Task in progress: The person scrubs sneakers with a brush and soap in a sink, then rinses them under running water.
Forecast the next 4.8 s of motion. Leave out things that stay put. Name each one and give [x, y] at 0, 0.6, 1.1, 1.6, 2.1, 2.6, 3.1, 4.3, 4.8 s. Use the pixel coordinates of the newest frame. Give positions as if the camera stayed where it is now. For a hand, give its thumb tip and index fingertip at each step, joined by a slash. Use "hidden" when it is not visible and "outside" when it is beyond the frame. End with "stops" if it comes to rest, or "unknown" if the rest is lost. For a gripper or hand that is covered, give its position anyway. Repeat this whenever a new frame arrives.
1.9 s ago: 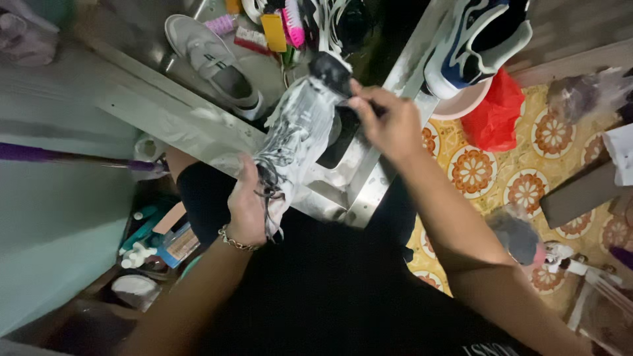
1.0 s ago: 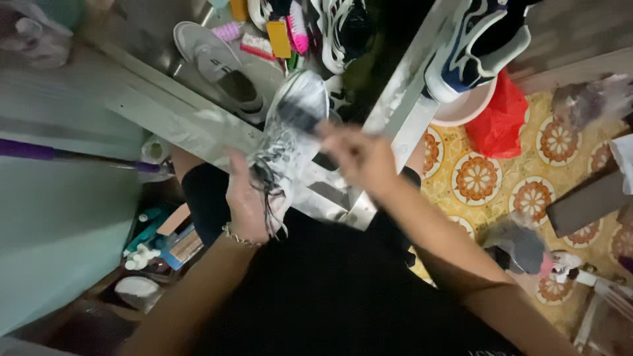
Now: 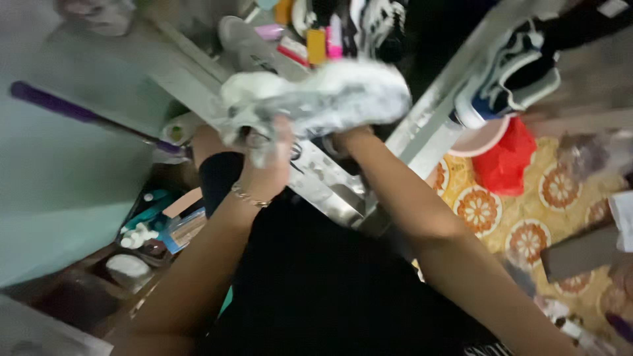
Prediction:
soapy grey and white sneaker: [316, 102] [296, 119] [379, 56] [372, 100] [346, 94] [302, 59] [296, 37] [359, 52] [351, 49]
black scrub brush with handle: [377, 91] [391, 85] [351, 89] [472, 55] [388, 80] [371, 78] hidden [383, 92] [365, 105]
left hand: [278, 144]/[289, 121] [303, 133]/[271, 121] [361, 112]/[356, 103] [376, 126]/[374, 126] [330, 136]/[316, 109] [286, 69]/[306, 64] [285, 53]/[292, 44] [343, 34]/[350, 50] [345, 37]/[349, 52]
right hand: [375, 112]/[376, 117] [406, 120]/[408, 92] [378, 116]/[380, 115] [474, 93]/[478, 77] [371, 134]/[376, 112] [378, 112]/[385, 99] [346, 145]/[344, 139] [388, 108]/[380, 100] [374, 122]/[370, 131]

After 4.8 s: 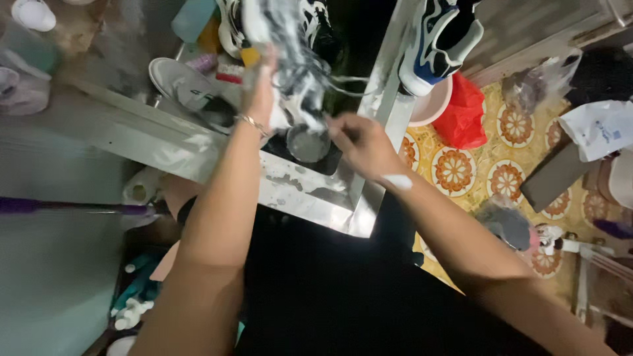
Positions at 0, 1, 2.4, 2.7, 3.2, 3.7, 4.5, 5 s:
soapy grey and white sneaker: [287, 64] [302, 61] [290, 73] [283, 75] [301, 89] [301, 90] [287, 88] [305, 113]
black scrub brush with handle: [318, 111] [324, 122] [322, 121] [312, 113] [324, 133] [321, 129] [313, 132] [316, 181]
left hand: [278, 55]/[286, 68] [302, 64]/[291, 65] [269, 65]/[268, 55] [262, 62]/[254, 48] [287, 71]/[287, 71] [286, 79]/[282, 78] [269, 71]/[272, 65] [284, 123]/[293, 118]
right hand: [332, 125]/[332, 134] [342, 149]/[332, 133] [334, 137]/[328, 139] [321, 126]/[319, 129] [336, 146]/[338, 150] [336, 148]/[327, 138] [331, 142]/[323, 150] [327, 188]/[323, 185]

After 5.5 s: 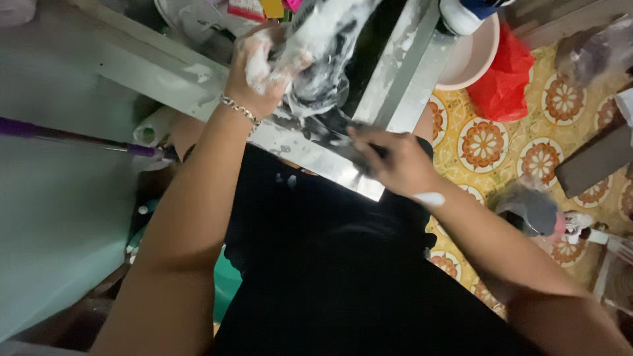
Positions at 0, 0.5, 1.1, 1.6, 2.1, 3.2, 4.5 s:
soapy grey and white sneaker: [321, 51] [329, 56] [324, 52] [322, 51] [321, 51] [323, 43] [317, 31]
black scrub brush with handle: [334, 129] [333, 129] [334, 127] [332, 125] [317, 123] [343, 88] [376, 68]
left hand: [311, 53]/[312, 45] [315, 58]/[309, 45] [313, 56]/[307, 48] [314, 53]/[310, 45] [313, 51]/[306, 45] [313, 6]/[298, 33] outside/[293, 28]
right hand: [349, 150]/[345, 148] [348, 142]/[342, 135] [343, 146]/[337, 139] [351, 141]/[347, 144] [329, 131]/[329, 134] [364, 93]/[360, 88] [411, 94]/[407, 77]

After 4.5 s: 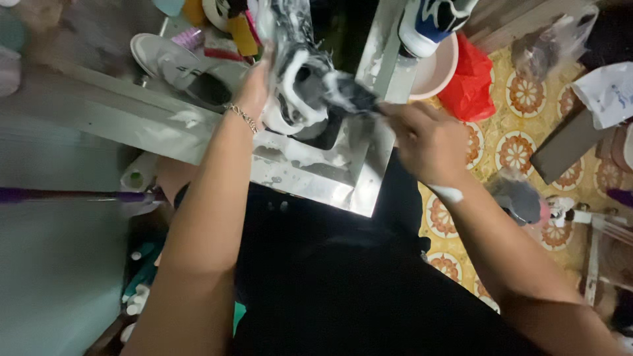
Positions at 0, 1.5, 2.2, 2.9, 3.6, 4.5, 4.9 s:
soapy grey and white sneaker: [294, 67] [304, 153] [306, 155] [308, 157] [310, 158] [308, 157] [302, 153]
black scrub brush with handle: [353, 97] [377, 80] [330, 135] [338, 136] [339, 131] [350, 79] [340, 71]
left hand: [269, 40]/[271, 66] [321, 135]/[294, 123] [309, 135]/[295, 139] [323, 142]/[302, 139] [312, 132]/[297, 140] [315, 136]/[318, 128] [295, 170]/[306, 151]
right hand: [389, 117]/[382, 102] [388, 119]/[372, 126] [355, 137]/[355, 124] [350, 141]/[345, 126] [356, 135]/[354, 120] [364, 85]/[366, 64] [326, 101]/[322, 105]

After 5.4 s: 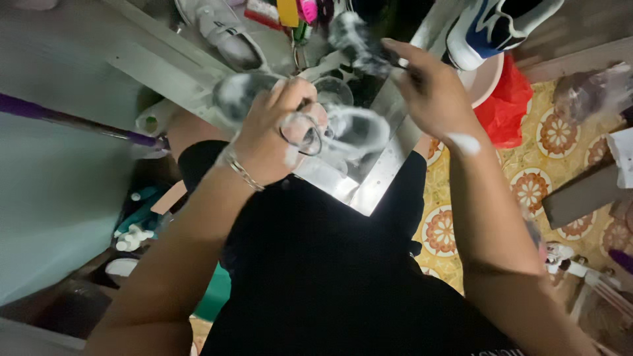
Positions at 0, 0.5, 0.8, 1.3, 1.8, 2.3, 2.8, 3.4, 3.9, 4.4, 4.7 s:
soapy grey and white sneaker: [312, 117] [302, 103] [300, 101] [293, 97] [294, 96] [292, 97] [289, 100] [263, 113] [225, 84] [222, 89] [247, 90]
black scrub brush with handle: [364, 49] [360, 123] [356, 129] [354, 120] [357, 117] [354, 115] [355, 115] [393, 53] [274, 55] hidden hidden
yellow rectangular brush: [288, 12] [288, 12] [288, 12] [288, 12] [288, 12] [288, 12] [288, 12] [288, 12] [288, 12] [283, 5] outside
left hand: [317, 136]/[318, 122] [325, 115]/[304, 123] [303, 126]/[301, 125] [313, 114]/[298, 126] [307, 113]/[296, 127] [298, 99]/[294, 124] [301, 107]/[296, 122] [255, 119]/[241, 117] [239, 99]/[234, 103] [244, 98]/[249, 92] [248, 71]/[249, 97]
right hand: [399, 74]/[385, 44] [372, 146]/[376, 137] [370, 141]/[371, 139] [369, 142]/[370, 139] [368, 140]/[369, 141] [362, 141]/[363, 141] [367, 140]/[366, 141] [399, 94]/[408, 66] [295, 46]/[298, 34] outside outside

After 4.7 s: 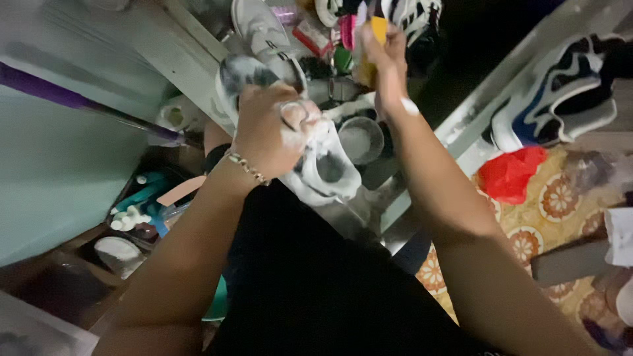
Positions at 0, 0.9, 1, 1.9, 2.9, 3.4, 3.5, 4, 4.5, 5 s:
soapy grey and white sneaker: [295, 133] [335, 180] [336, 180] [344, 181] [341, 178] [354, 172] [353, 168] [367, 170] [384, 125] [310, 54]
yellow rectangular brush: [374, 44] [367, 192] [372, 180] [370, 203] [400, 102] [399, 138] stops
left hand: [300, 114]/[296, 141] [345, 155]/[348, 165] [350, 156]/[345, 165] [361, 161]/[349, 173] [365, 167]/[353, 173] [373, 212]/[378, 171] [359, 202]/[368, 182] [366, 166]/[361, 162] [403, 169]/[395, 138] [289, 51]/[323, 43]
right hand: [368, 43]/[374, 33] [382, 151]/[390, 168] [379, 149]/[391, 167] [377, 159]/[382, 178] [416, 96]/[420, 99] [374, 208]/[365, 172] [374, 217]/[364, 178] [377, 215]/[398, 150] [395, 187]/[417, 111] [414, 74]/[392, 53]

